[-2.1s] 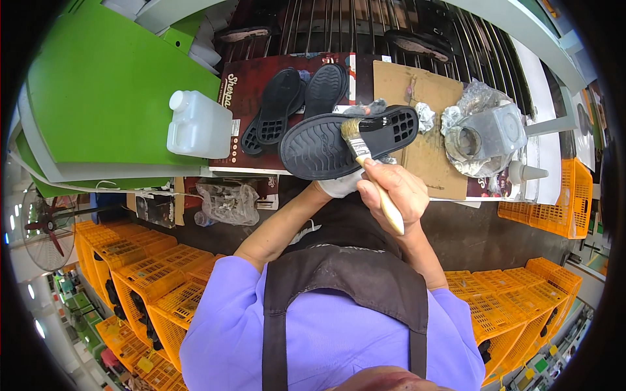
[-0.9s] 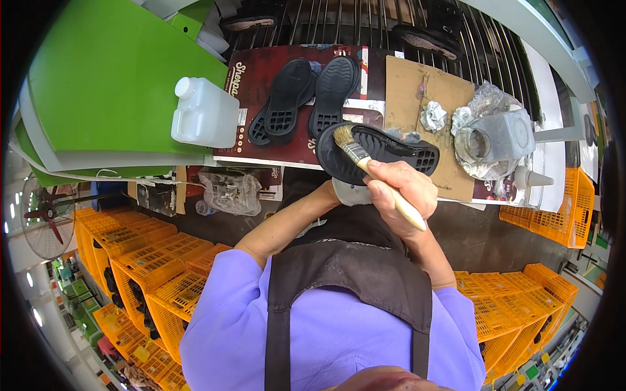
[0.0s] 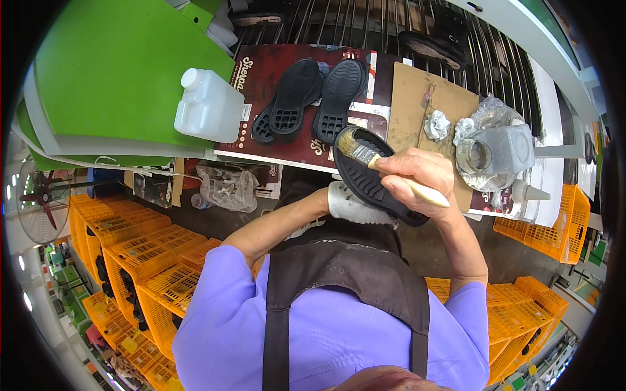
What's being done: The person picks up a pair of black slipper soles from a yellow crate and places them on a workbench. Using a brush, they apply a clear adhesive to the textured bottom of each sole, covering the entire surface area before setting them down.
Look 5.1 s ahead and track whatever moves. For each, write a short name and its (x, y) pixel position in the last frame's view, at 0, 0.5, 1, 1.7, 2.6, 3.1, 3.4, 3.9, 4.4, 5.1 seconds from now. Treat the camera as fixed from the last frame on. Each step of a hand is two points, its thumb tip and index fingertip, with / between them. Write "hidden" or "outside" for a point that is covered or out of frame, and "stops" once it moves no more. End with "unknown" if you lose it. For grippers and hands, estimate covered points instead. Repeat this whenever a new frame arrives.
black rubber sole: (377, 178) (379, 179) (374, 176) (360, 165) (347, 130) (351, 140) (357, 147) (364, 169) (363, 185) (364, 196)
wooden-handled brush: (386, 168) (398, 145) (398, 141) (393, 152) (380, 172) (382, 179) (380, 185) (370, 195) (371, 204) (376, 202)
left hand: (388, 213)/(403, 201) (381, 231)/(409, 199) (366, 222)/(399, 189) (346, 179)/(369, 164) (321, 127)/(352, 125) (333, 127)/(360, 125) (341, 129)/(364, 129) (353, 155)/(371, 161) (347, 209)/(374, 186) (348, 212)/(369, 200)
right hand: (382, 178)/(384, 163) (393, 156)/(391, 143) (395, 148)/(389, 140) (388, 157)/(382, 151) (374, 176)/(370, 166) (376, 186)/(373, 176) (376, 195)/(371, 183) (368, 210)/(362, 195) (371, 221)/(364, 208) (377, 216)/(367, 211)

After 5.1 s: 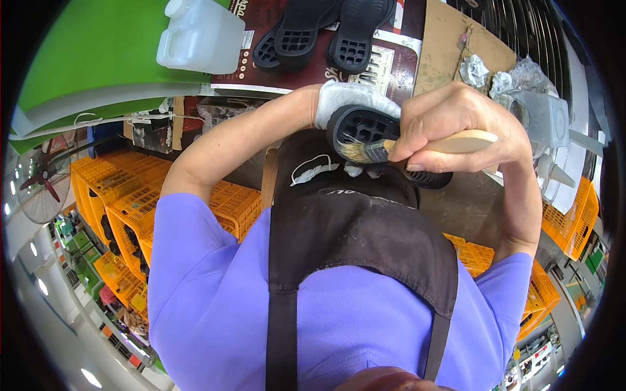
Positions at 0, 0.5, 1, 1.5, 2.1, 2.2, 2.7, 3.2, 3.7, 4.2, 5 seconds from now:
black rubber sole: (389, 137) (392, 142) (389, 108) (392, 99) (381, 78) (380, 78) (381, 87) (369, 73) (369, 56) (372, 59) (364, 57)
wooden-handled brush: (416, 148) (431, 151) (492, 132) (449, 110) (452, 115) (458, 107) (441, 74) (434, 99) (432, 84) (441, 53) (439, 69)
left hand: (370, 154)/(394, 142) (378, 137)/(402, 127) (375, 67)/(407, 108) (360, 65)/(403, 104) (353, 67)/(392, 89) (344, 63)/(388, 86) (343, 66)/(390, 93) (328, 55)/(376, 77) (352, 70)/(369, 52) (357, 83)/(371, 59) (352, 85)/(365, 58)
right hand: (416, 166)/(403, 157) (435, 168)/(422, 161) (490, 149)/(485, 134) (444, 126)/(441, 108) (452, 106)/(445, 97) (456, 109)/(446, 100) (442, 79)/(432, 74) (429, 107)/(422, 93) (427, 84)/(421, 76) (432, 53)/(433, 39) (424, 63)/(420, 66)

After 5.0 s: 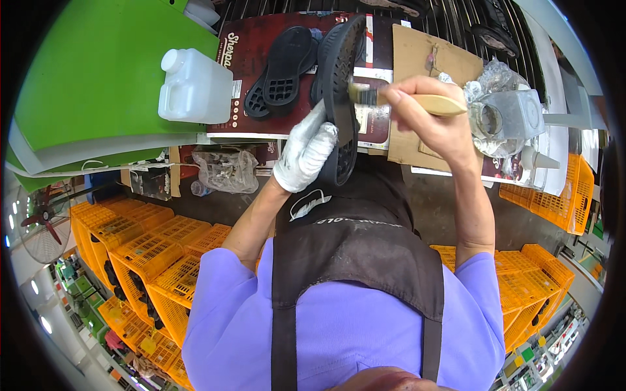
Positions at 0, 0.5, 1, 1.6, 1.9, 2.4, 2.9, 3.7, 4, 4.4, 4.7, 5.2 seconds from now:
black rubber sole: (341, 100) (334, 92) (343, 99) (342, 98) (333, 91) (287, 126) (291, 135) (313, 151) (335, 165) (331, 158) (329, 150) (292, 76)
wooden-handled brush: (406, 100) (416, 123) (416, 79) (410, 105) (408, 130) (399, 134) (395, 125) (404, 110) (403, 112) (394, 152) (387, 163) (423, 126)
left hand: (333, 127)/(343, 99) (325, 116)/(330, 85) (333, 129)/(339, 96) (335, 131)/(340, 94) (323, 115)/(328, 83) (351, 151)/(321, 83) (343, 142)/(328, 85) (318, 86)/(346, 77) (343, 126)/(344, 102) (336, 114)/(339, 101) (335, 109)/(340, 99) (327, 116)/(328, 81)
right hand: (392, 98)/(389, 100) (403, 115)/(401, 121) (409, 72)/(403, 70) (394, 99)/(393, 101) (391, 122)/(393, 124) (402, 152)/(394, 136) (398, 148)/(387, 135) (396, 111)/(395, 102) (384, 101)/(387, 110) (371, 142)/(378, 150) (368, 144)/(372, 164) (449, 94)/(433, 110)

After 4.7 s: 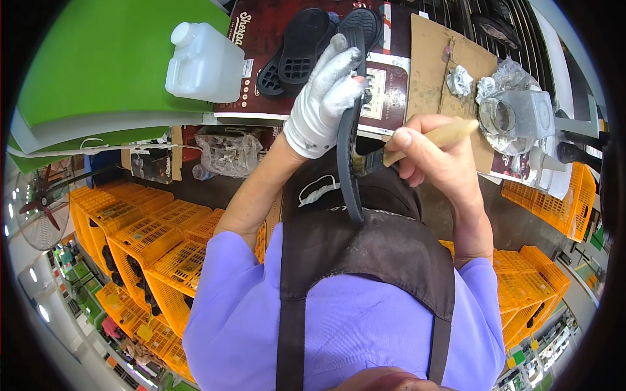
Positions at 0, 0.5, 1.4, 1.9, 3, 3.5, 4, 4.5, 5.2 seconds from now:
black rubber sole: (349, 132) (312, 59) hidden hidden hidden hidden hidden hidden hidden
wooden-handled brush: (411, 148) (441, 115) (468, 130) (459, 133) (521, 137) (509, 124) (520, 137) (521, 141) (515, 145)
black rubber sole: (302, 46) (302, 46) (302, 46) (302, 46) (280, 24) (385, 81) (402, 111) (400, 105) (392, 107)
left hand: (355, 91)/(365, 80) (349, 96)/(349, 62) outside (325, 68)/(287, 44) (289, 45)/(273, 30) (361, 66)/(406, 79) (375, 93)/(410, 112) (367, 87)/(406, 103) (364, 93)/(401, 111)
right hand: (393, 127)/(394, 148) (467, 86)/(453, 100) (495, 116)/(476, 123) (481, 119)/(462, 127) (521, 130)/(518, 130) (509, 113)/(507, 122) (522, 130)/(516, 132) (522, 134)/(517, 132) (512, 134)/(509, 130)

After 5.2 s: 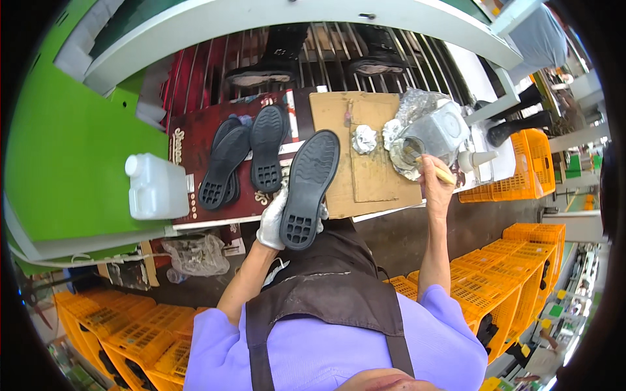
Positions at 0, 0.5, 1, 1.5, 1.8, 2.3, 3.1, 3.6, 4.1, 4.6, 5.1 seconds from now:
wooden-handled brush: (431, 167) (424, 166) (422, 166) (422, 165) (421, 169) (422, 170) (423, 169) (434, 172) (433, 166) (433, 174) (401, 180)
black rubber sole: (309, 189) (307, 187) (308, 192) (311, 193) (310, 195) (311, 196) (315, 195) (313, 191) (294, 187) (283, 181) (293, 174)
left hand: (282, 186)/(316, 189) (278, 187)/(313, 192) (280, 191)/(314, 195) (283, 191)/(317, 196) (283, 195)/(317, 199) (285, 195)/(318, 198) (288, 194)/(321, 198) (283, 190)/(324, 200) (313, 205)/(302, 167) (326, 194)/(314, 163) (340, 192)/(331, 166)
right hand: (425, 160)/(422, 157) (415, 160)/(414, 157) (414, 159)/(413, 157) (414, 159)/(412, 158) (414, 161)/(412, 159) (414, 163)/(413, 162) (416, 164)/(417, 162) (425, 164)/(424, 161) (427, 157)/(424, 160) (428, 180)/(426, 171) (411, 197)/(404, 169)

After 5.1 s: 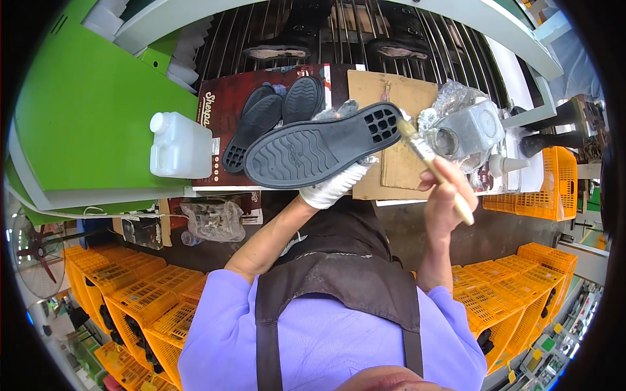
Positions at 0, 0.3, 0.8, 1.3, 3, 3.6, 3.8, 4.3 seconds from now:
wooden-handled brush: (433, 168) (404, 171) (388, 173) (375, 179) (340, 205) (345, 197) (353, 181) (373, 142)
black rubber sole: (323, 147) (326, 151) (329, 157) (331, 163) (350, 173) (348, 192) (353, 194) (348, 184)
left hand: (368, 172)/(363, 144) (373, 162)/(364, 129) (372, 169)/(359, 131) (370, 170)/(356, 129) (362, 201)/(369, 189) (366, 229)/(373, 214) (359, 239)/(373, 221) (335, 215)/(352, 195)
right hand: (441, 188)/(437, 158) (389, 192)/(405, 162) (367, 190)/(386, 159) (354, 198)/(372, 163) (320, 235)/(331, 191) (338, 225)/(336, 184) (345, 206)/(342, 170) (360, 150)/(359, 134)

